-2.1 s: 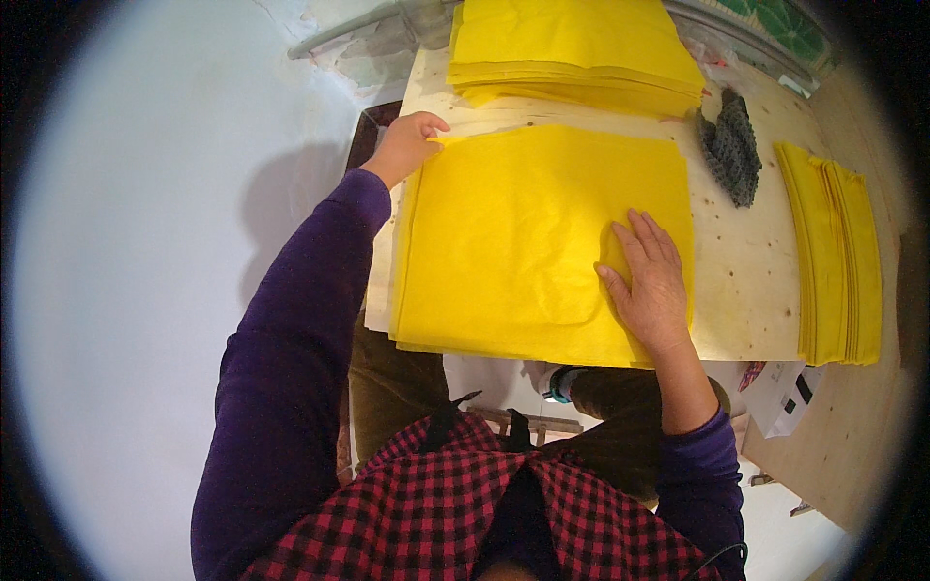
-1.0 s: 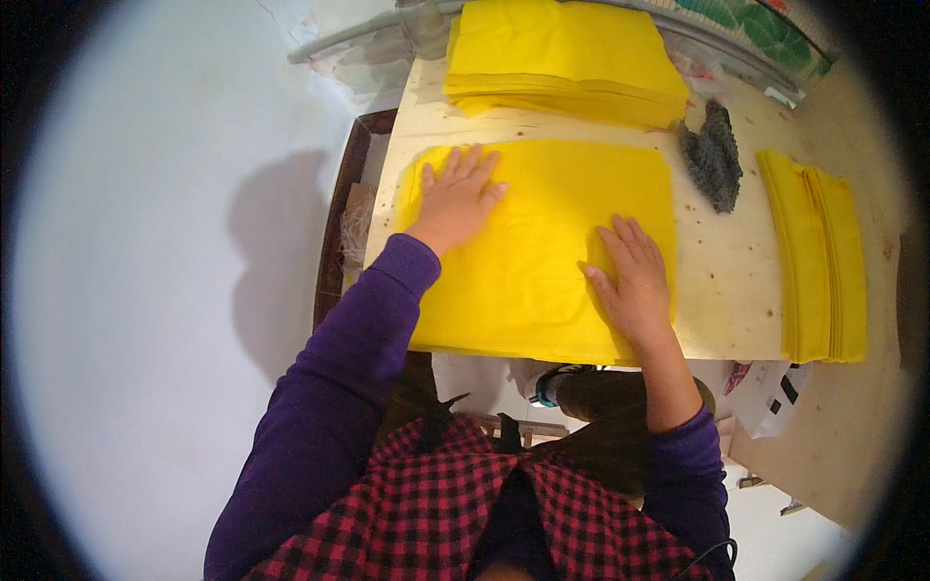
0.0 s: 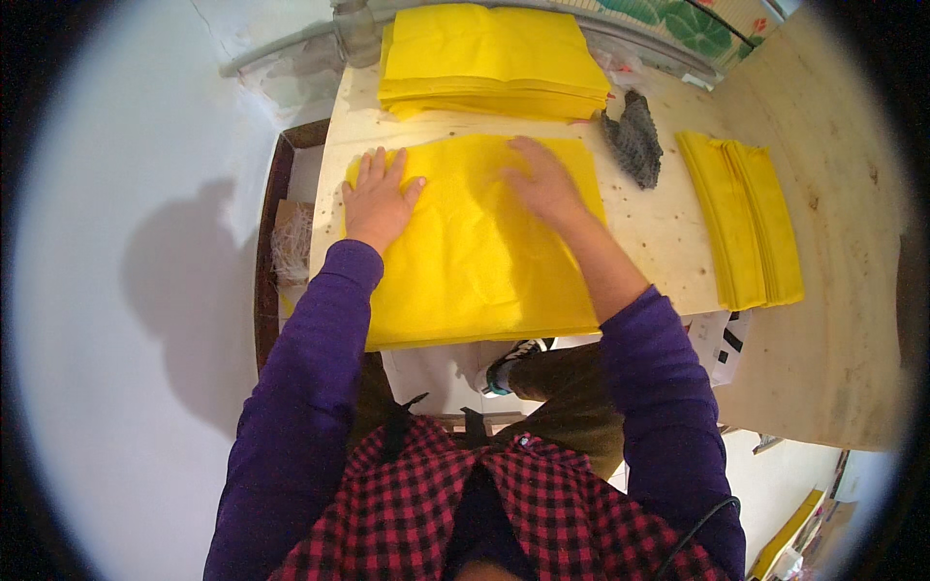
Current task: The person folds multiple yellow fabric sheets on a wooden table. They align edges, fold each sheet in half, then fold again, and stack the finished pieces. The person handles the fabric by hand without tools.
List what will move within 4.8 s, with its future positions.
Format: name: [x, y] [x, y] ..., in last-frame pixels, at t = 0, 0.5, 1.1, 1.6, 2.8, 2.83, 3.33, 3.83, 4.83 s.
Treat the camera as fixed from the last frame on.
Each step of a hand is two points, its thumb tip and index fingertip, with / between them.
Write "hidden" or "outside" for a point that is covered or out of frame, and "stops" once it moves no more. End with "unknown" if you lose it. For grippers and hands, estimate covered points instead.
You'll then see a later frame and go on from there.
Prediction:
right hand: [504, 169]/[512, 144] [573, 157]/[574, 149] [570, 145]/[570, 137] [560, 144]/[563, 143] [508, 196]/[515, 163] [513, 197]/[523, 164] [560, 203]/[587, 173] [556, 251]/[577, 211] [646, 243]/[639, 236]

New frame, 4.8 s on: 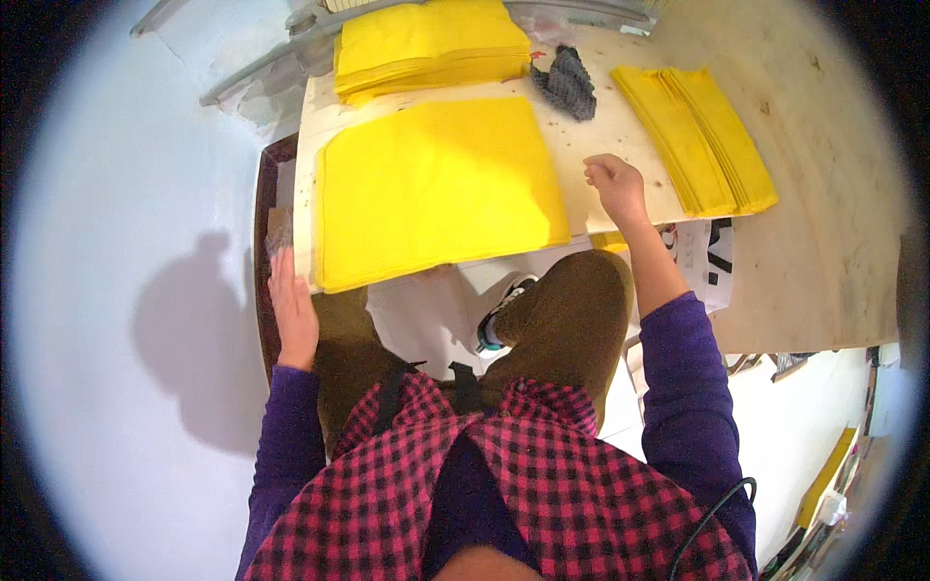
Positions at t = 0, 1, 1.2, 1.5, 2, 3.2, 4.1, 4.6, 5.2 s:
left hand: [301, 275]/[291, 247] [297, 285]/[295, 265] [296, 287]/[293, 266] [281, 274]/[285, 253] [332, 223]/[325, 225] [334, 222]/[316, 211] [322, 224]/[311, 206] stops
right hand: [590, 165]/[584, 161] [574, 91]/[588, 103] [581, 90]/[593, 98] [604, 126]/[597, 126] [572, 169]/[574, 159] [568, 178]/[571, 164] [551, 188]/[556, 177] [537, 183]/[551, 180] [524, 169]/[537, 159]

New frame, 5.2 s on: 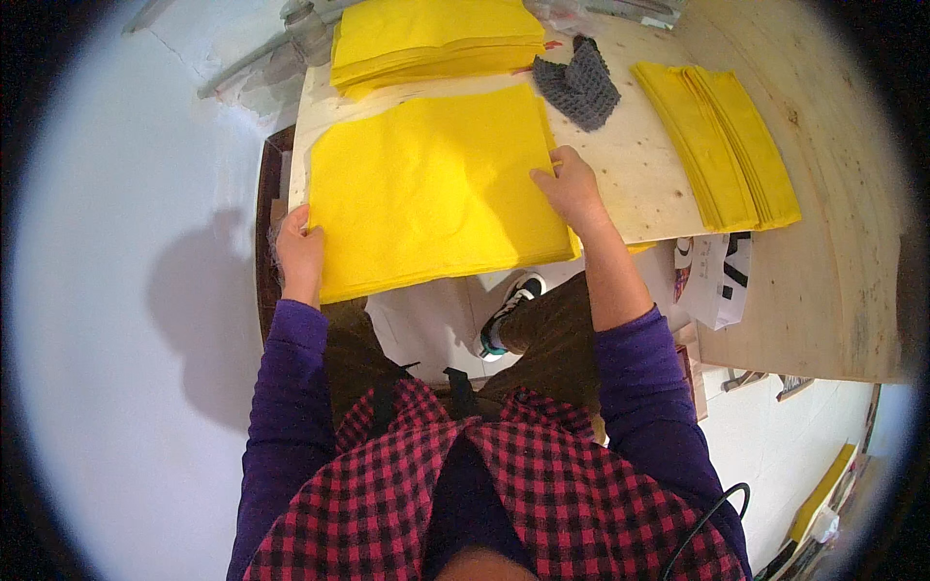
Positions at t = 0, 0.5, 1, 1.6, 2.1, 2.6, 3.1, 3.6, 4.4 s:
left hand: [316, 228]/[307, 207] [320, 225]/[310, 204] [316, 209]/[312, 189] [339, 225]/[344, 217] [328, 211]/[337, 200] [333, 221]/[341, 208] [331, 212]/[339, 203] [325, 211]/[333, 205] [321, 221]/[329, 212]
right hand: [535, 171]/[549, 160] [545, 174]/[558, 152] [556, 159]/[566, 146] [550, 180]/[546, 171] [537, 155]/[535, 148] [542, 168]/[538, 160] stops

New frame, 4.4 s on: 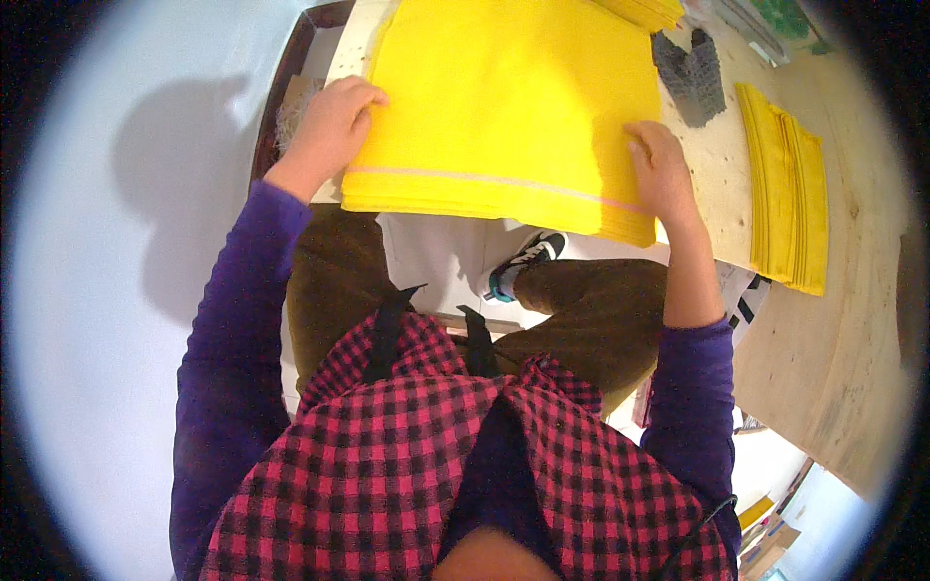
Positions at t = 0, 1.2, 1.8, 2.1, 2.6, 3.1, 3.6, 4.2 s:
stack of yellow fabric sheets: [506, 105] [530, 100] [538, 100] [562, 105] [556, 98] [565, 101] [558, 101] [551, 102]
left hand: [364, 109]/[377, 101] [382, 136]/[395, 99] [389, 127]/[407, 94] [522, 127]/[543, 93] [549, 173]/[568, 128] [556, 184]/[570, 129] [559, 198]/[576, 128] [561, 194]/[576, 130]
right hand: [637, 145]/[634, 131] [694, 203]/[690, 191] [685, 209]/[679, 202] [682, 206]/[676, 199] [673, 210]/[671, 202] [632, 228]/[666, 187] [639, 213]/[663, 186] [671, 189]/[671, 166]

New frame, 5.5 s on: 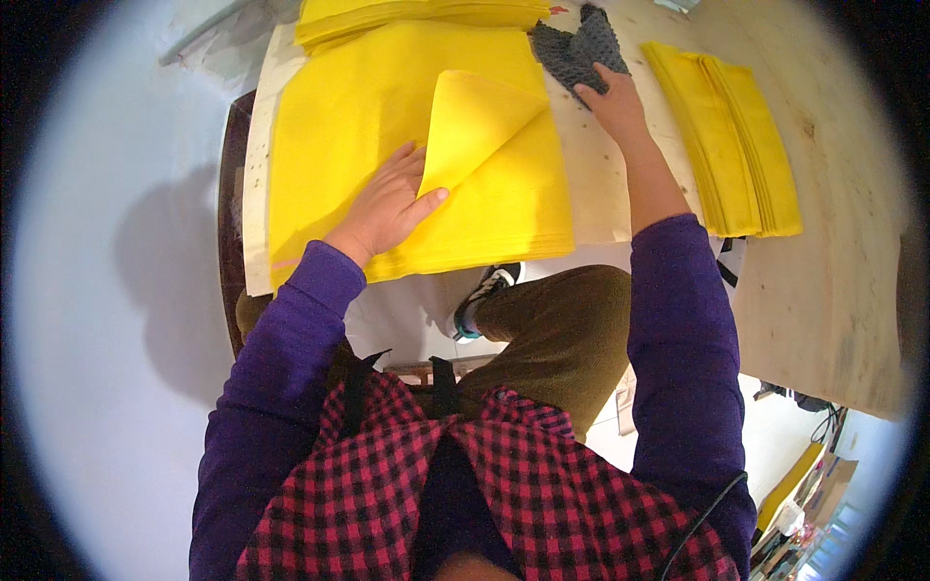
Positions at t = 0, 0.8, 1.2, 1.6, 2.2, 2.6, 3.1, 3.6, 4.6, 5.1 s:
left hand: [444, 192]/[443, 157] [446, 190]/[446, 154] [448, 190]/[447, 152] [452, 192]/[455, 151] [454, 205]/[458, 150] [442, 193]/[453, 150] [443, 192]/[454, 148] [446, 195]/[457, 150] [458, 223]/[460, 163] [460, 224]/[466, 163]
right hand: [582, 78]/[591, 66] [592, 133]/[593, 126] [557, 215]/[557, 197] [558, 190]/[562, 182] [506, 104]/[513, 97] [565, 210]/[561, 188] [557, 203]/[562, 195] [554, 178]/[559, 171] [533, 140]/[541, 134] [533, 144]/[538, 139]

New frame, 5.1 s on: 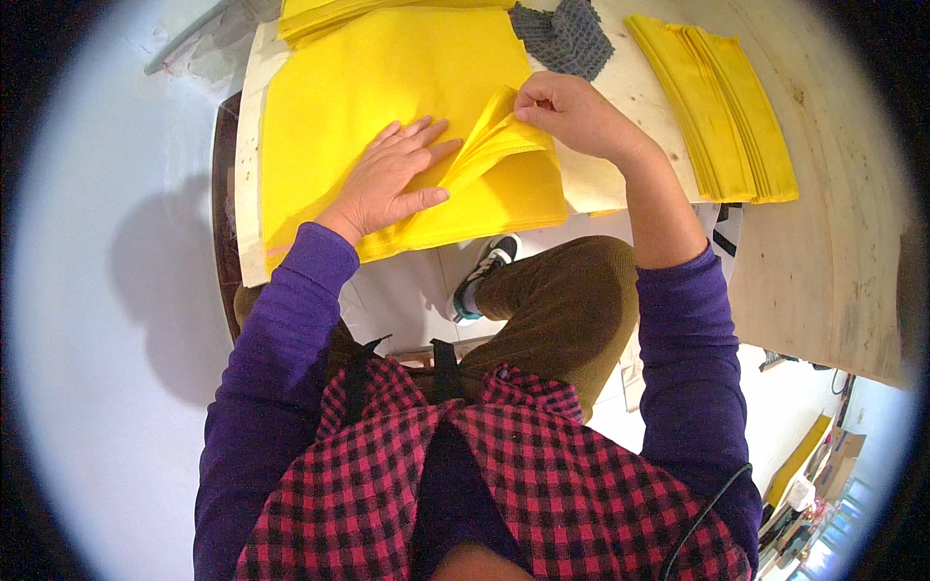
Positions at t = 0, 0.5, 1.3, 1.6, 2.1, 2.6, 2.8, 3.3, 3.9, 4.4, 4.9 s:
stack of yellow fabric sheets: [407, 128] [407, 127] [407, 127] [407, 127] [409, 128] [391, 134] [389, 133] [384, 141] [388, 140] [398, 133] [399, 131]

